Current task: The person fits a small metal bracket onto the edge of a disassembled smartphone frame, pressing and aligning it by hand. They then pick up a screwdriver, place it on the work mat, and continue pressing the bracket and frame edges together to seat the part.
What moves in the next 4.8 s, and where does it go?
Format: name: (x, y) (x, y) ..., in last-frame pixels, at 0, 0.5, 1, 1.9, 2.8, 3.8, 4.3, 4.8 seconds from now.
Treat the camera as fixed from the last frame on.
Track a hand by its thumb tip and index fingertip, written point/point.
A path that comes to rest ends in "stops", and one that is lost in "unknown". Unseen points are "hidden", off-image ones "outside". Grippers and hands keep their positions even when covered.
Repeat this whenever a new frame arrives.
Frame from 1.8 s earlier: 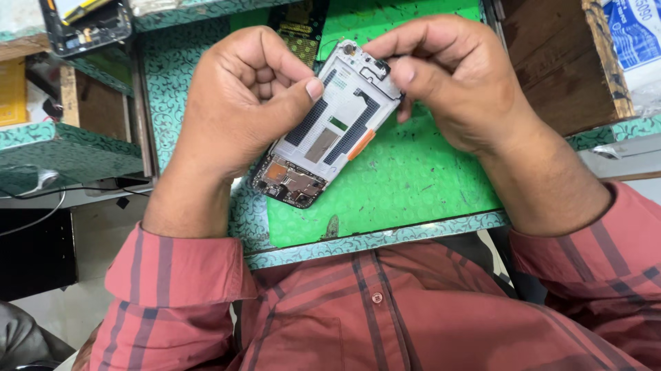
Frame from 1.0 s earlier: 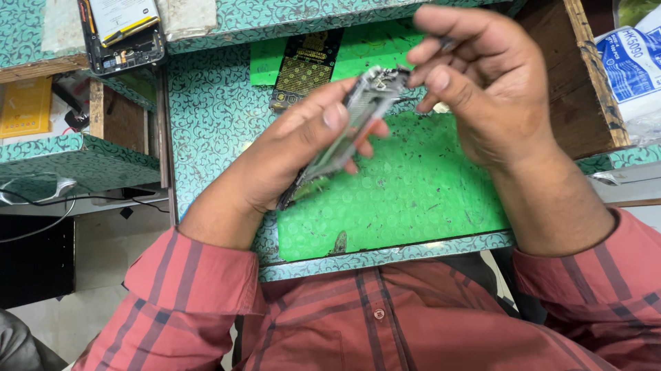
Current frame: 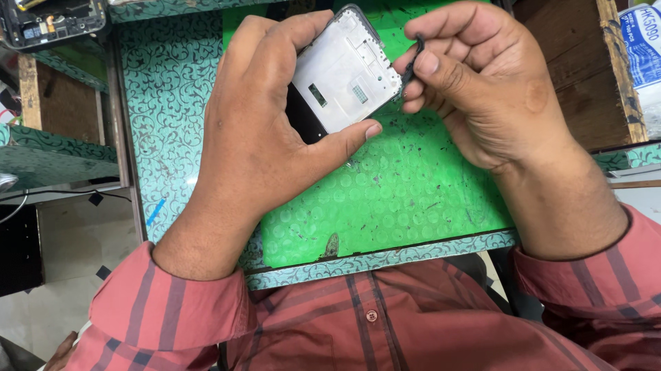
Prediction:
disassembled smartphone frame: (320, 97) (319, 68) (324, 73) (326, 84) (321, 100) (317, 113) (315, 123) (315, 138)
small black curved bracket: (413, 62) (384, 34) (392, 43) (364, 64) (360, 79) (350, 98) (348, 107) (345, 123)
left hand: (361, 136)/(318, 33) (347, 98)/(317, 28) (350, 99)/(320, 34) (344, 104)/(319, 55) (338, 119)/(314, 76) (329, 132)/(308, 93) (324, 141)/(306, 103) (324, 154)/(306, 124)
right hand: (427, 55)/(422, 38) (394, 40)/(399, 29) (390, 55)/(403, 35) (376, 70)/(382, 73) (369, 86)/(373, 86) (359, 101)/(358, 97) (356, 110)/(355, 108) (352, 125)/(351, 125)

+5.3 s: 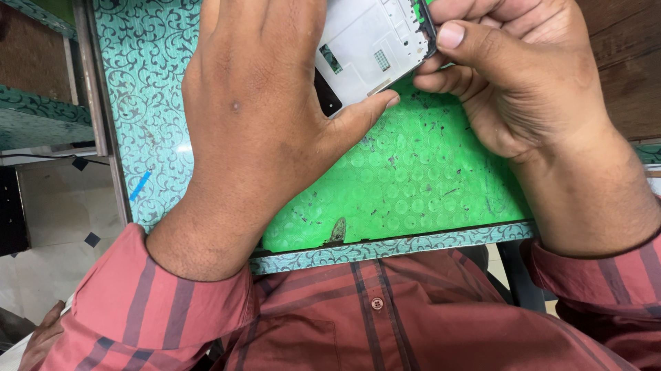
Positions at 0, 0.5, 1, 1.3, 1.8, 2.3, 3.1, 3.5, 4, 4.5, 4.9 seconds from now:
disassembled smartphone frame: (341, 60) (344, 67) (354, 73) (359, 82) (362, 92) (362, 98) (366, 138) (369, 166) (372, 188) (339, 194) (340, 199)
small black curved bracket: (429, 25) (427, 33) (432, 40) (436, 49) (435, 61) (434, 67) (434, 108) (430, 136) (430, 155) (391, 158) (392, 160)
left hand: (357, 114)/outside (358, 119)/(327, 11) (365, 123)/(339, 20) (369, 130)/(347, 36) (371, 137)/(351, 55) (370, 141)/(352, 62) (373, 174)/(357, 111) (377, 193)/(365, 143) (386, 209)/(365, 167) (361, 210)/(335, 174) (364, 214)/(336, 176)
right hand: (450, 34)/(444, 27) (446, 42)/(442, 34) (451, 48)/(448, 41) (456, 60)/(450, 53) (453, 68)/(446, 64) (452, 76)/(446, 69) (449, 114)/(448, 111) (445, 142)/(444, 139) (444, 159)/(442, 147) (403, 167)/(401, 163) (407, 169)/(407, 172)

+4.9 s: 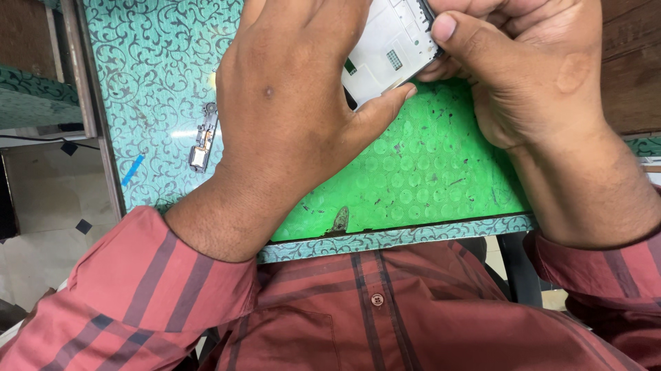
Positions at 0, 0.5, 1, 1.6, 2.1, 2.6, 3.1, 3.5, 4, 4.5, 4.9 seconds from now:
disassembled smartphone frame: (362, 62) (367, 76) (369, 88) hidden hidden outside outside outside outside outside outside
small black curved bracket: (429, 16) (430, 25) (430, 40) hidden hidden outside outside outside outside outside outside
left hand: (388, 96)/(363, 6) (395, 106)/(366, 14) (398, 111)/(365, 25) unknown
right hand: (446, 30)/(447, 32) (443, 42)/(451, 40) (433, 60)/(442, 45) unknown

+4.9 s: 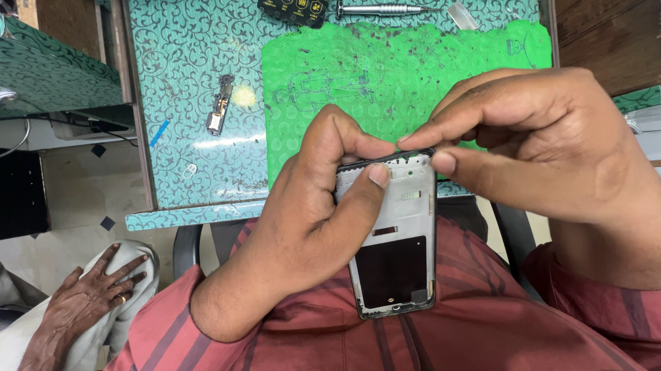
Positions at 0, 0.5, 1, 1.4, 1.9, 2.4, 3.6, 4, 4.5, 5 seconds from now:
disassembled smartphone frame: (391, 234) (382, 234) (370, 214) (376, 193) (377, 171) (378, 163) (409, 171) (422, 184) outside outside
small black curved bracket: (406, 154) (399, 156) (386, 139) (391, 122) (391, 113) (390, 111) (420, 121) (432, 135) outside outside
left hand: (377, 173)/(372, 156) (382, 170)/(361, 171) (366, 148)/(346, 156) (374, 131)/(382, 114) (375, 121)/(381, 112) (388, 124)/(382, 106) (416, 135)/(404, 129) (425, 150)/(420, 138) outside outside
right hand: (437, 166)/(419, 147) (427, 176)/(406, 146) (412, 175)/(407, 151) (413, 155)/(410, 134) (408, 146)/(411, 125) (404, 135)/(407, 119) (431, 143)/(437, 124) (441, 159)/(453, 141) outside outside

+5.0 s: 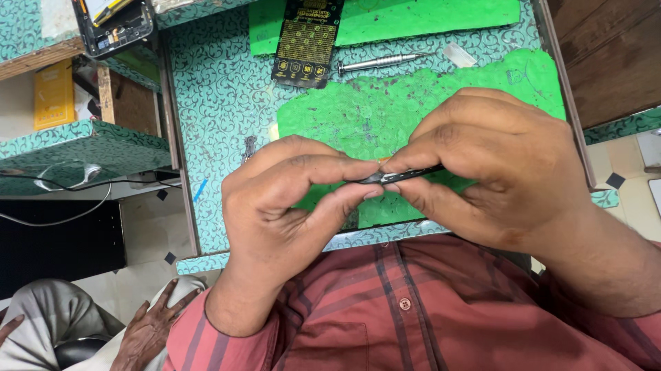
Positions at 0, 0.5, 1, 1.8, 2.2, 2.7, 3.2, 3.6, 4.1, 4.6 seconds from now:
disassembled smartphone frame: (405, 175) (382, 149) (381, 142) (427, 129) (521, 150) outside outside outside outside outside
small black curved bracket: (371, 178) (364, 151) (364, 144) (408, 100) (538, 81) outside outside outside outside outside
left hand: (375, 186)/(363, 161) (359, 156)/(353, 141) (364, 146)/(355, 137) (387, 119)/(391, 110) (515, 111)/(504, 113) outside unknown
right hand: (396, 185)/(395, 163) (380, 157)/(378, 133) (383, 149)/(376, 125) (424, 114)/(447, 106) (540, 117)/(560, 103) outside outside outside outside outside

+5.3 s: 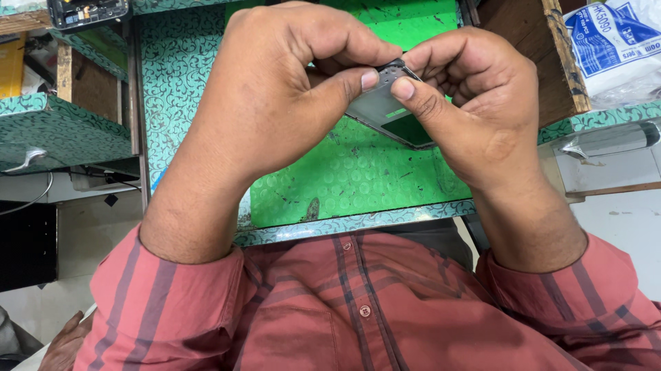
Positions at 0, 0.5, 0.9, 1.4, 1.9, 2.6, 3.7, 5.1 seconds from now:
disassembled smartphone frame: (384, 108) (401, 95) (429, 70) (413, 57) (351, 70) (257, 83) outside outside
small black curved bracket: (393, 64) (404, 70) (402, 51) (390, 32) (310, 14) outside outside outside
left hand: (376, 76)/(386, 53) (391, 77)/(397, 60) (389, 56)/(388, 46) (379, 38)/(377, 27) (304, 30)/outside outside outside outside
right hand: (398, 87)/(412, 65) (403, 93)/(420, 70) (397, 68)/(417, 47) (384, 62)/(404, 40) (353, 71)/(360, 44) (231, 144)/(218, 111) outside outside

